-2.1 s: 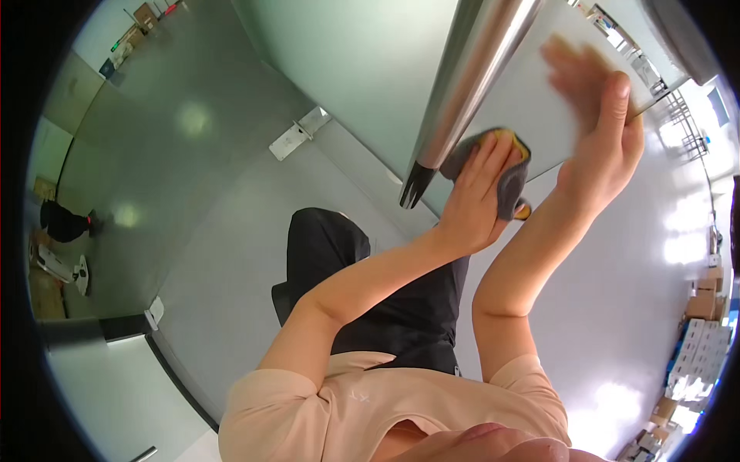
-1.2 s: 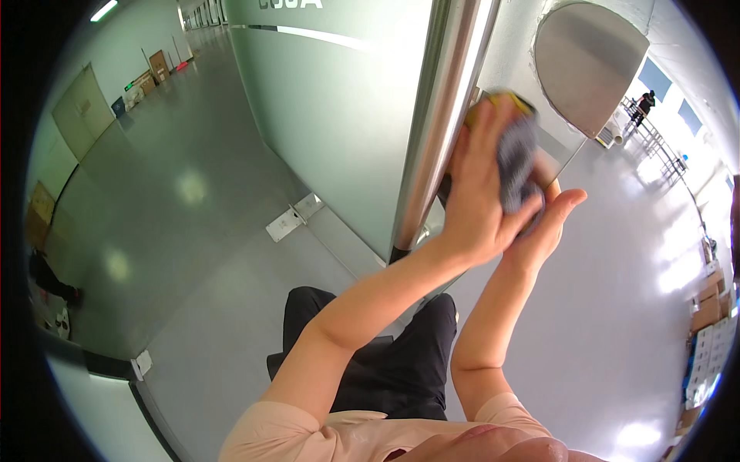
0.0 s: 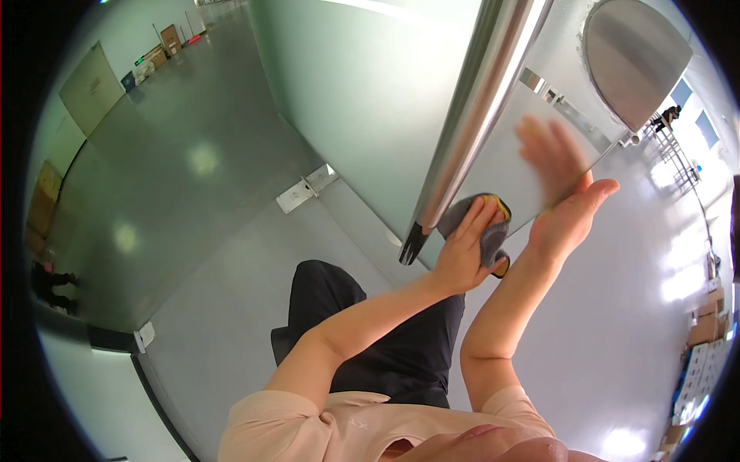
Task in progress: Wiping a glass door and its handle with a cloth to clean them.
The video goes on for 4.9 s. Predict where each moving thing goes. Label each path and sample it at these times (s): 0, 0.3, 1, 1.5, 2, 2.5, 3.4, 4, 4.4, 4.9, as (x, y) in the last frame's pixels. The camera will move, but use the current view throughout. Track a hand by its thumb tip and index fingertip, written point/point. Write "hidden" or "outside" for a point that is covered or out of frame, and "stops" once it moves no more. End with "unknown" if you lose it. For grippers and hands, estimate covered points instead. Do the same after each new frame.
gray and yellow cloth: (483, 229) (492, 222) (568, 212) (489, 230) (504, 157) (477, 238) (422, 276) (435, 211) (440, 183) (434, 193)
frosted glass door with steel handles: (422, 110) (414, 97) (429, 114) (429, 127) (417, 132) (425, 149) (351, 156) (307, 146) (300, 145) (304, 136)
left hand: (502, 257)/(494, 207) (496, 255)/(497, 210) (483, 126)/(449, 75) (473, 102)/(475, 104) (476, 106)/(477, 108) (441, 106)/(450, 105) (280, 141)/(346, 126) (261, 133)/(276, 77) (264, 130)/(295, 74) (273, 131)/(278, 71)
right hand: (623, 187)/(552, 129) (564, 231)/(560, 205) (552, 203)/(571, 190) (495, 221)/(490, 203) (508, 163)/(491, 147) (468, 229)/(461, 214) (434, 280)/(419, 282) (433, 213)/(428, 199) (437, 186)/(442, 168) (430, 198)/(437, 182)

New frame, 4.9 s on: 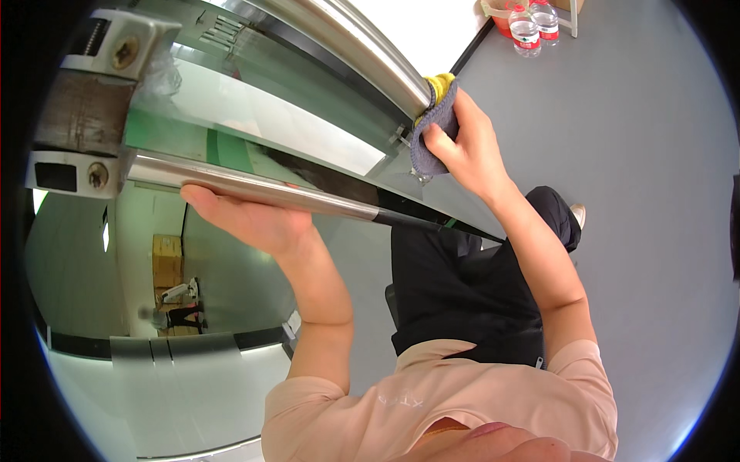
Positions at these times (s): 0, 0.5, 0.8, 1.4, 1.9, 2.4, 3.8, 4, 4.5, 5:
gray and yellow cloth: (436, 122) (441, 124) (447, 128) (418, 102) (326, 29) (337, 48) (303, 21) (311, 27) (290, 13) (298, 18)
frosted glass door with steel handles: (277, 139) (283, 134) (298, 129) (287, 92) (281, 62) (283, 70) (281, 49) (280, 46) (278, 44) (275, 43)
left hand: (177, 202)/(193, 137) (165, 202)/(231, 132) (170, 195)/(238, 129) (190, 141)/(245, 98) (205, 100)/(248, 73) (211, 108)/(248, 82) (226, 76)/(253, 59) (225, 74)/(253, 57) (223, 70)/(250, 54) (221, 67)/(248, 51)
right hand: (430, 130)/(437, 107) (435, 129)/(441, 105) (438, 132)/(447, 109) (409, 111)/(421, 89) (322, 39)/(337, 18) (328, 48)/(333, 44) (298, 14)/(298, 21) (307, 22)/(307, 26) (286, 23)/(299, 14) (292, 28)/(303, 17)

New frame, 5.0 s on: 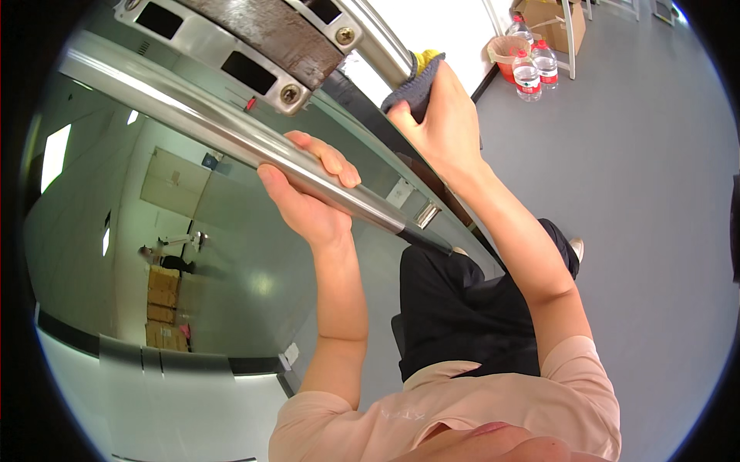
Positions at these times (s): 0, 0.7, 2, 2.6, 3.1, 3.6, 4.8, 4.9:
gray and yellow cloth: (416, 83) (482, 179) (488, 197) (484, 209) (493, 207) (490, 207) (496, 216) (499, 218)
frosted glass door with steel handles: (368, 141) (385, 162) (375, 194) (375, 210) (377, 210) (367, 200) (379, 205) (374, 198)
left hand: (247, 175)/(306, 138) (268, 194)/(329, 156) (275, 208)/(268, 166) (294, 215)/(271, 174) (290, 221)/(264, 177) (243, 226)/(259, 172) (279, 223)/(247, 172) (254, 227)/(250, 171)
right hand: (402, 103)/(427, 86) (474, 189)/(483, 163) (473, 215)/(491, 192) (479, 218)/(474, 195) (489, 214)/(478, 202) (488, 217)/(481, 200) (494, 225)/(488, 206) (497, 226)/(490, 206)

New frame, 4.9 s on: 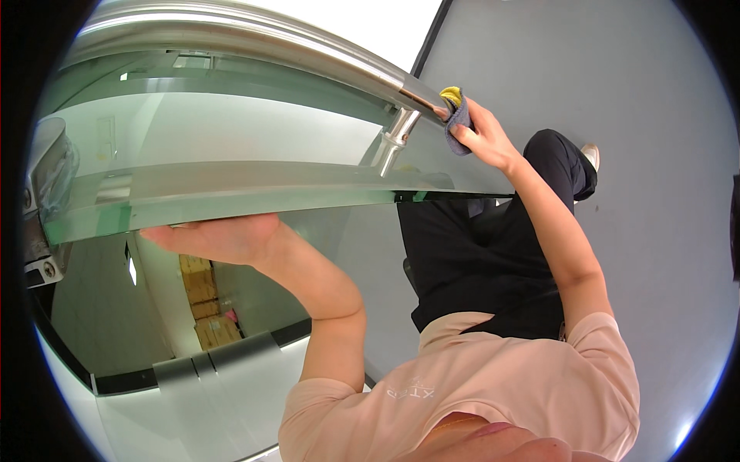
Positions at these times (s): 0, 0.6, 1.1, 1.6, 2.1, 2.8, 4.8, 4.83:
gray and yellow cloth: (457, 118) (459, 116) (446, 178) (445, 177) (501, 187) (467, 118) (474, 138) (474, 138)
frosted glass door with steel handles: (260, 141) (255, 140) (229, 155) (230, 156) (259, 152) (265, 148) (279, 157) (279, 157)
left hand: (147, 215)/(146, 170) (145, 224)/(147, 171) (139, 248)/(144, 186) (137, 252)/(153, 185) (138, 242)/(139, 172) (137, 242)/(136, 172) (141, 247)/(134, 178) (141, 246)/(134, 177)
right hand: (454, 127)/(445, 108) (458, 124)/(452, 111) (439, 216)/(432, 182) (435, 216)/(428, 166) (492, 202)/(491, 180) (466, 135)/(470, 120) (474, 138)/(467, 124) (474, 138)/(466, 125)

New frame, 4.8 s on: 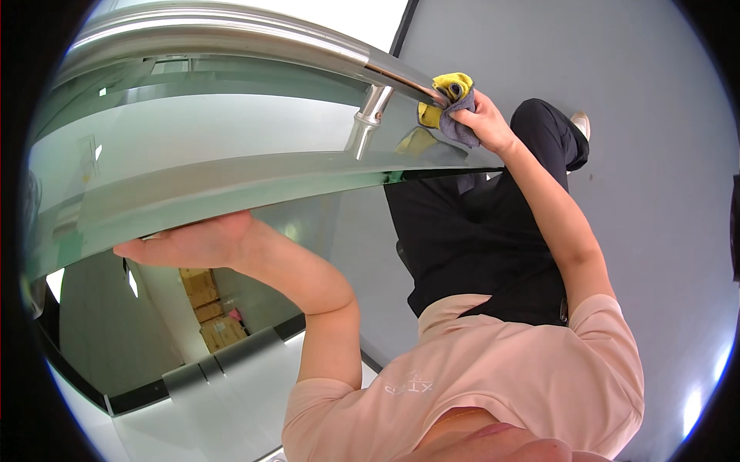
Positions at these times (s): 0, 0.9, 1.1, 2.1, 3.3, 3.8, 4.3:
gray and yellow cloth: (451, 107) (463, 111) (473, 112) (440, 106) (327, 63) hidden hidden
frosted glass door with steel handles: (243, 144) (240, 148) (243, 151) (245, 160) (165, 164) (167, 147) (133, 164)
left hand: (119, 248)/(110, 185) (115, 255)/(110, 188) (119, 258)/(110, 194) (118, 264)/(110, 193) (127, 269)/(141, 193) (135, 252)/(153, 179) (142, 244)/(162, 176)
right hand: (450, 108)/(442, 95) (471, 104)/(463, 100) (482, 101)/(472, 99) (426, 116)/(436, 93) (327, 91)/(315, 30) unknown

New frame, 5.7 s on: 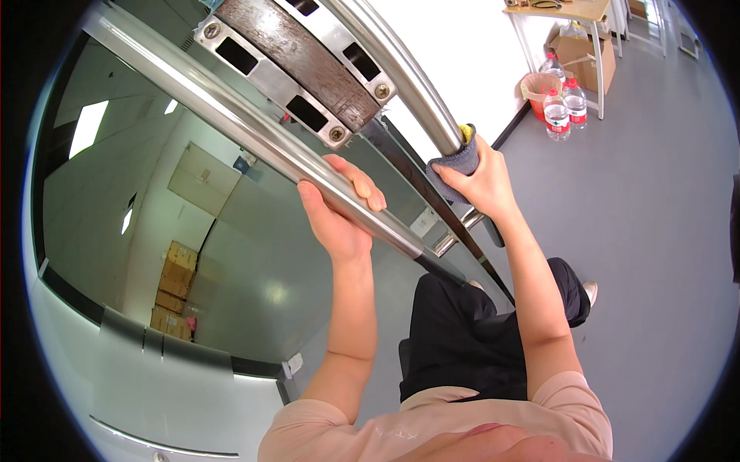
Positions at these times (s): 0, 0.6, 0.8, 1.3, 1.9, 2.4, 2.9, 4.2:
gray and yellow cloth: (456, 162) (473, 188) (481, 184) (445, 101) outside outside outside (443, 57)
frosted glass door with steel handles: (376, 162) (382, 165) (394, 169) (385, 165) (369, 138) (361, 137) (370, 147) (364, 150)
left hand: (287, 190)/(339, 164) (286, 191)/(340, 164) (292, 190)/(346, 161) (306, 190)/(354, 165) (318, 179)/(359, 162) (314, 175)/(354, 162) (311, 178)/(352, 163) (294, 183)/(341, 167)
right hand: (438, 168)/(452, 142) (457, 194)/(469, 170) (462, 197)/(473, 175) (442, 152)/(446, 130) outside outside outside/(333, 9) (405, 84)/(380, 42)

